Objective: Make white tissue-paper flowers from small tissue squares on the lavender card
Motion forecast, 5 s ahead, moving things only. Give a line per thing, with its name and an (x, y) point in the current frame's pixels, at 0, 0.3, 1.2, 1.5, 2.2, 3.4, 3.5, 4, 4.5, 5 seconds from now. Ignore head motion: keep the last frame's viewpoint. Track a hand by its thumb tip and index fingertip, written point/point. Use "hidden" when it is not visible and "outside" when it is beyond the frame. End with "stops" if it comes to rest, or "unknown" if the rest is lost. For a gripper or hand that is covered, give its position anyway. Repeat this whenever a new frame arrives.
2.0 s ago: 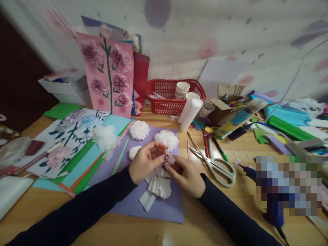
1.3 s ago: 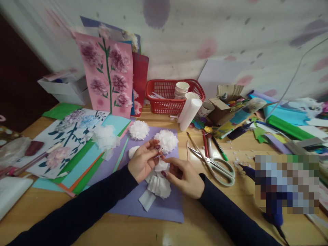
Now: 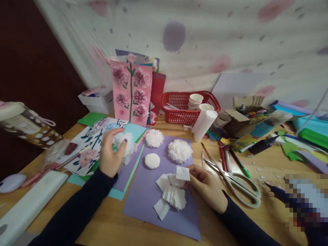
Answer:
small stack of white tissue squares: (182, 174) (184, 174) (181, 176) (180, 177) (180, 179) (187, 180) (191, 181) (179, 177) stops
left hand: (128, 143)/(127, 133) (181, 180)/(184, 174) (175, 176)/(177, 176) (176, 177)/(178, 178) (176, 178)/(178, 180) (174, 170)/(169, 163) (175, 173)/(170, 167) (178, 180)/(174, 180) (174, 182)/(171, 180) (174, 183)/(171, 182)
right hand: (183, 174)/(183, 178) (184, 174)/(185, 179) (180, 179)/(183, 186) (179, 181)/(183, 186) (178, 184)/(183, 188) (188, 177)/(191, 171) (190, 181)/(188, 175) (179, 180)/(183, 191) (177, 181)/(180, 188) (177, 180)/(179, 187)

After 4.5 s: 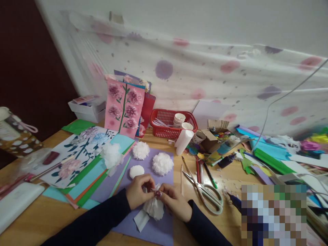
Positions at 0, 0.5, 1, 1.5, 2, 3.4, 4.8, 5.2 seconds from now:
small stack of white tissue squares: (158, 189) (157, 188) (160, 185) (161, 185) (159, 183) (159, 182) (158, 185) (161, 184)
left hand: (155, 192)/(152, 191) (155, 193)/(152, 193) (158, 192)/(157, 190) (160, 190)/(155, 189) (157, 187)/(156, 180) (152, 178)/(152, 178) (150, 177)/(152, 173) (155, 185)/(160, 184)
right hand: (157, 191)/(159, 198) (157, 190)/(159, 197) (160, 186)/(161, 195) (161, 186)/(164, 194) (163, 185)/(162, 193) (163, 184)/(162, 192) (161, 187)/(160, 191) (161, 187)/(158, 189)

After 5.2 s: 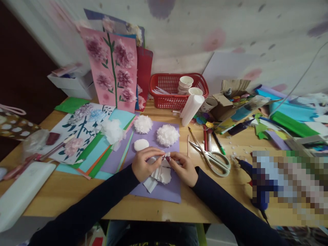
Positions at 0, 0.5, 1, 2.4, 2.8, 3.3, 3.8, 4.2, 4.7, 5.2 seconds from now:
small stack of white tissue squares: (167, 156) (164, 157) (166, 155) (167, 158) (166, 159) (161, 156) (166, 153) (177, 161) (166, 152) (164, 149)
thin white tissue square: (156, 150) (158, 154) (155, 144) (156, 147) (152, 141) (148, 138) (153, 144) (113, 127) hidden hidden
left hand: (161, 157)/(166, 156) (157, 154)/(160, 153) (151, 145)/(150, 143) (160, 148)/(156, 144) (154, 143)/(152, 143) (150, 141)/(146, 144) (154, 147)/(152, 148) (116, 126)/(110, 126) (165, 152)/(162, 147) (161, 151)/(159, 150)
right hand: (167, 159)/(164, 160) (167, 159)/(165, 161) (168, 158)/(167, 161) (170, 157)/(168, 156) (169, 158)/(168, 157) (163, 152)/(161, 154) (165, 149)/(163, 150) (174, 144)/(165, 150) (177, 144)/(165, 141) (169, 151)/(172, 154)

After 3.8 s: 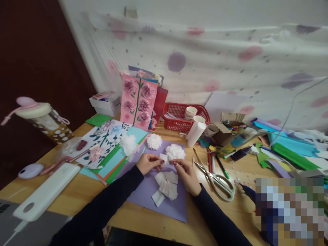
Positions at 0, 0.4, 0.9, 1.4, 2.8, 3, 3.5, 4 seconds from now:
small stack of white tissue squares: (174, 167) (183, 175) (175, 167) (173, 164) (178, 173) (174, 167) stops
thin white tissue square: (163, 159) (132, 141) hidden hidden hidden hidden hidden hidden
left hand: (165, 160)/(162, 162) (134, 140)/(130, 140) (173, 167)/(170, 163) (170, 166)/(168, 165) (170, 167)/(165, 165) (171, 166)/(170, 166) (172, 167)/(167, 168) (175, 173)/(167, 171)
right hand: (174, 163)/(171, 165) (182, 160)/(173, 165) (184, 160)/(174, 157) (177, 166)/(180, 170) (179, 177)/(177, 172) (175, 170)/(175, 175) (176, 167)/(171, 173) (176, 168)/(175, 174)

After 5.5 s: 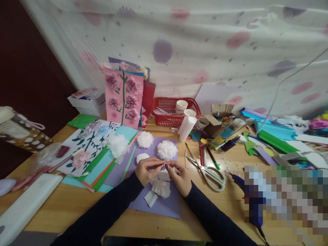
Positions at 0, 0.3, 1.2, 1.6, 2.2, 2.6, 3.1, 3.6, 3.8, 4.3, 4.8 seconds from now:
small stack of white tissue squares: (163, 167) (163, 164) (163, 165) (174, 170) (175, 170) (173, 170) (176, 167) (177, 166) (177, 166) (180, 165) (174, 169)
left hand: (161, 166)/(167, 163) (160, 165)/(166, 163) (161, 166)/(166, 165) (159, 163)/(161, 161) (161, 166)/(161, 157) (160, 162)/(163, 160) (162, 164)/(163, 160) (164, 170)/(168, 166) (164, 170)/(169, 163) (159, 164)/(160, 161) (162, 166)/(164, 164)
right hand: (166, 165)/(165, 167) (166, 165)/(164, 167) (166, 166)/(165, 168) (167, 166)/(168, 169) (167, 166)/(168, 168) (167, 167)/(166, 169) (168, 165)/(167, 161) (169, 162)/(170, 166) (166, 164)/(169, 166) (171, 159)/(173, 163) (166, 166)/(165, 167)

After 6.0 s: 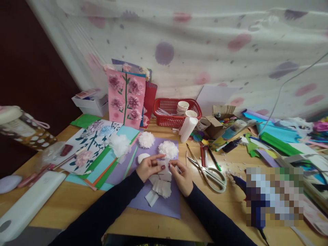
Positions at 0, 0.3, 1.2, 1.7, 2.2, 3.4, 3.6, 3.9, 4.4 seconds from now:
small stack of white tissue squares: (177, 169) (176, 170) (172, 173) (172, 175) (172, 173) (171, 172) (173, 172) (176, 170) (174, 174)
thin white tissue square: (163, 164) (138, 142) hidden hidden hidden hidden hidden hidden hidden
thin white tissue square: hidden hidden hidden hidden hidden (165, 161) (162, 161) (166, 164) (164, 168)
left hand: (166, 166)/(164, 158) (141, 145)/(139, 145) (169, 170)/(166, 167) (163, 164)/(165, 167) (166, 167)/(165, 169) (161, 160)/(156, 159) (163, 161)/(157, 155) (167, 166)/(160, 164) (169, 175)/(160, 172)
right hand: (169, 165)/(168, 167) (171, 163)/(165, 165) (176, 157)/(162, 161) (172, 159)/(163, 162) (172, 164)/(164, 162) (167, 168)/(166, 168) (170, 165)/(169, 167) (170, 165)/(172, 170) (165, 170)/(167, 172)

